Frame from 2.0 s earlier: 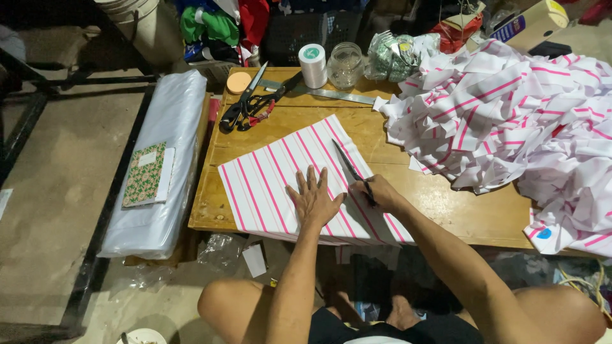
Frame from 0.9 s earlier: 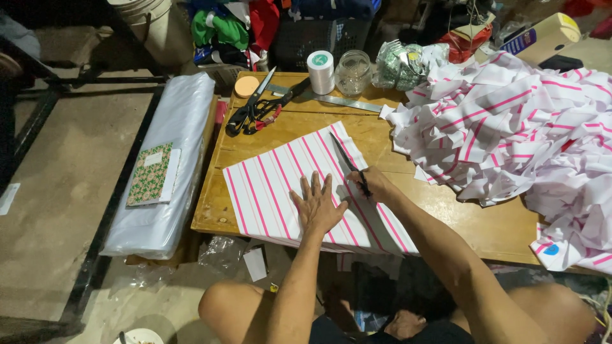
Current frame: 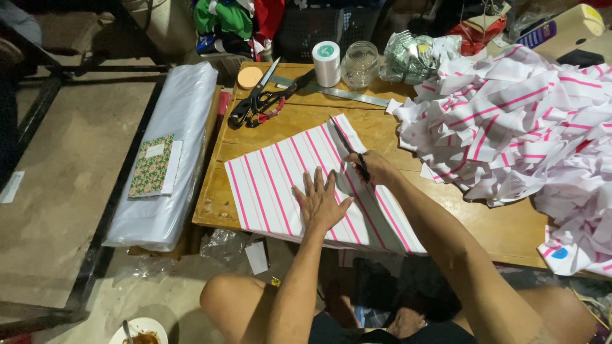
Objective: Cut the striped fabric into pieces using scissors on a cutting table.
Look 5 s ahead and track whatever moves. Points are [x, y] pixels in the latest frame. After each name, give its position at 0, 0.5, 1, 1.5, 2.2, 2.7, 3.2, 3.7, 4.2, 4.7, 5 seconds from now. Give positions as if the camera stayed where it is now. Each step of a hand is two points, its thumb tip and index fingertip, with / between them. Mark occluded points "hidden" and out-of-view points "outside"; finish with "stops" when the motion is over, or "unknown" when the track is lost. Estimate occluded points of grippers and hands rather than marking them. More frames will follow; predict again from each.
black tailor scissors: [355, 156] [357, 158] [407, 180] [417, 192] [419, 192] [417, 199] [413, 191] [412, 191] [414, 194] [415, 189] [413, 186]
pink-striped white fabric sheet: [304, 188] [306, 185] [304, 191] [299, 189] [294, 185] [283, 180] [288, 178] [307, 188] [307, 186] [300, 177] [302, 175]
narrow striped fabric strip: [375, 182] [375, 182] [375, 182] [375, 182] [365, 191] [474, 72] [524, 94] stops
left hand: [352, 199]/[332, 173] [353, 199]/[333, 172] [345, 189]/[327, 165] [342, 172]/[330, 155] [356, 191]/[360, 183] [504, 89]/[519, 58] [343, 203]/[334, 194] [344, 204]/[341, 200] [326, 179]/[311, 158] [319, 159]/[306, 139] [340, 199]/[326, 181]
right hand: [343, 157]/[352, 167] [346, 162]/[355, 169] [414, 208]/[417, 205] [414, 217]/[424, 213] [418, 219]/[426, 213] [414, 217]/[428, 225] [416, 218]/[424, 214] [417, 217]/[423, 214] [420, 223]/[427, 218] [420, 217]/[428, 214] [418, 215]/[425, 210]

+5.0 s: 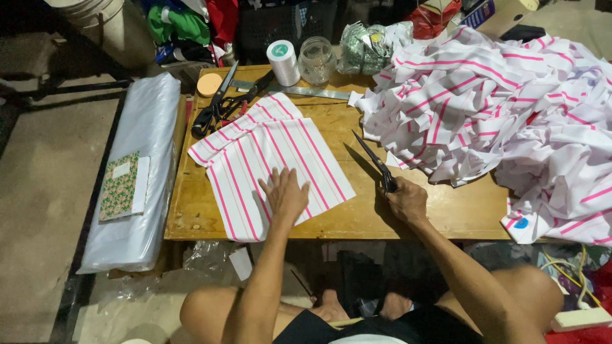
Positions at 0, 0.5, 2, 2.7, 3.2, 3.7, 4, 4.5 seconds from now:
black tailor scissors: [379, 165] [382, 203] [362, 232] [359, 224] [351, 213] [346, 208] [346, 206] [341, 197]
left hand: [309, 186]/[294, 170] [322, 202]/[305, 180] [328, 204]/[307, 181] [329, 204]/[309, 182] [330, 208]/[308, 183] stops
right hand: [387, 193]/[393, 187] [374, 215]/[385, 229] [358, 247]/[368, 258] [353, 239]/[365, 249] [343, 229]/[355, 240] [340, 218]/[351, 229] [342, 217]/[353, 227] [333, 208]/[344, 219]

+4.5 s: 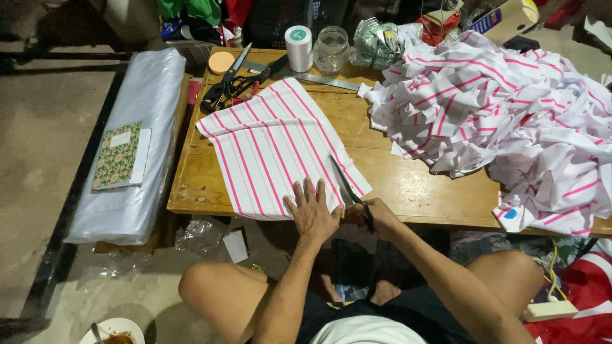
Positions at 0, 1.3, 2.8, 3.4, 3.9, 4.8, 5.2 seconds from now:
black tailor scissors: [353, 195] [346, 183] [343, 175] [344, 178] [341, 175] [348, 185] [344, 179]
left hand: [342, 207]/[320, 181] [336, 215]/[320, 183] [405, 312]/[389, 294] [434, 334]/[421, 340] [329, 192]/[308, 168] [327, 185]/[304, 161] [327, 186]/[304, 161]
right hand: [345, 205]/[354, 216] [339, 193]/[348, 202] [337, 183]/[347, 190] [337, 185]/[342, 189] [339, 183]/[347, 192] [337, 192]/[351, 205] [338, 187]/[344, 196]

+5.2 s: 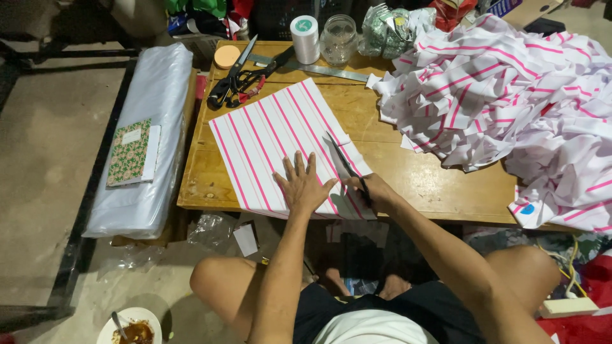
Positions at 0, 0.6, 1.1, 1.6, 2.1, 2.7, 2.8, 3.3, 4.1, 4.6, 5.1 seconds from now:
black tailor scissors: [353, 173] [347, 165] [344, 162] [341, 157] [337, 149] [332, 139] [332, 137] [327, 129] [319, 112] [320, 114] [349, 123]
right hand: [346, 181]/[353, 191] [339, 171]/[349, 182] [336, 168]/[346, 178] [334, 164]/[343, 173] [332, 158]/[339, 163] [326, 145]/[333, 152] [324, 145]/[333, 152] [321, 137]/[328, 143] [310, 117]/[320, 127] [313, 119]/[322, 126] [343, 138]/[354, 146]

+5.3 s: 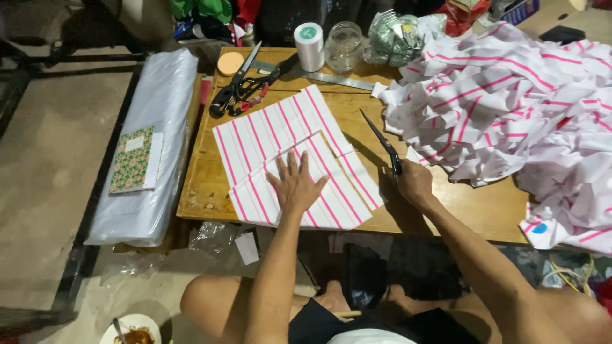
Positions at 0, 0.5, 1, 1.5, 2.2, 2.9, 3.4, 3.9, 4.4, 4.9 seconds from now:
black tailor scissors: [388, 149] [393, 161] [392, 160] [400, 162] [400, 163] [400, 165] [396, 223] [387, 280] [377, 266] [377, 265]
narrow striped fabric strip: [344, 151] [344, 151] [338, 136] [483, 57] [466, 67] stops
left hand: [325, 179]/[303, 154] [353, 164]/[331, 128] [326, 126]/[325, 122] [453, 80]/[458, 62] [290, 151]/[277, 134] [301, 169]/[292, 158] [325, 207]/[306, 186] stops
right hand: [393, 173]/[400, 170] [401, 185]/[407, 183] [398, 189]/[406, 184] [396, 179]/[409, 188] [404, 191]/[411, 187] [403, 190]/[410, 188] [388, 236]/[401, 250] [384, 296]/[394, 316] [371, 279]/[384, 291] [371, 277]/[387, 290]

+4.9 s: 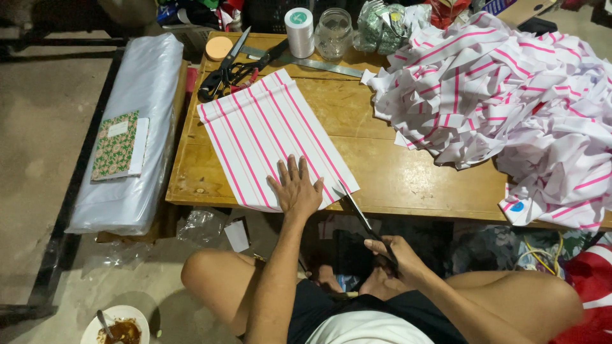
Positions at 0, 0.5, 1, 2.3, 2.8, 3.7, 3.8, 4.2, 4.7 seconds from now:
black tailor scissors: [369, 229] [367, 227] [368, 227] [358, 213] [359, 215] [364, 224] [360, 218] [358, 212] [357, 209]
left hand: [322, 178]/[300, 157] [322, 177]/[300, 157] [324, 178]/[302, 157] [316, 177]/[309, 164] [388, 307]/[412, 296] [359, 198]/[361, 190] [321, 173]/[321, 168] [332, 195]/[306, 167] [334, 196]/[306, 167]
right hand: [364, 241]/[379, 252] [361, 238]/[376, 248] [361, 240]/[378, 251] [351, 225]/[363, 235] [358, 231]/[369, 240] [356, 235]/[368, 243] [357, 232]/[368, 242] [353, 226]/[364, 237] [350, 223]/[363, 234]

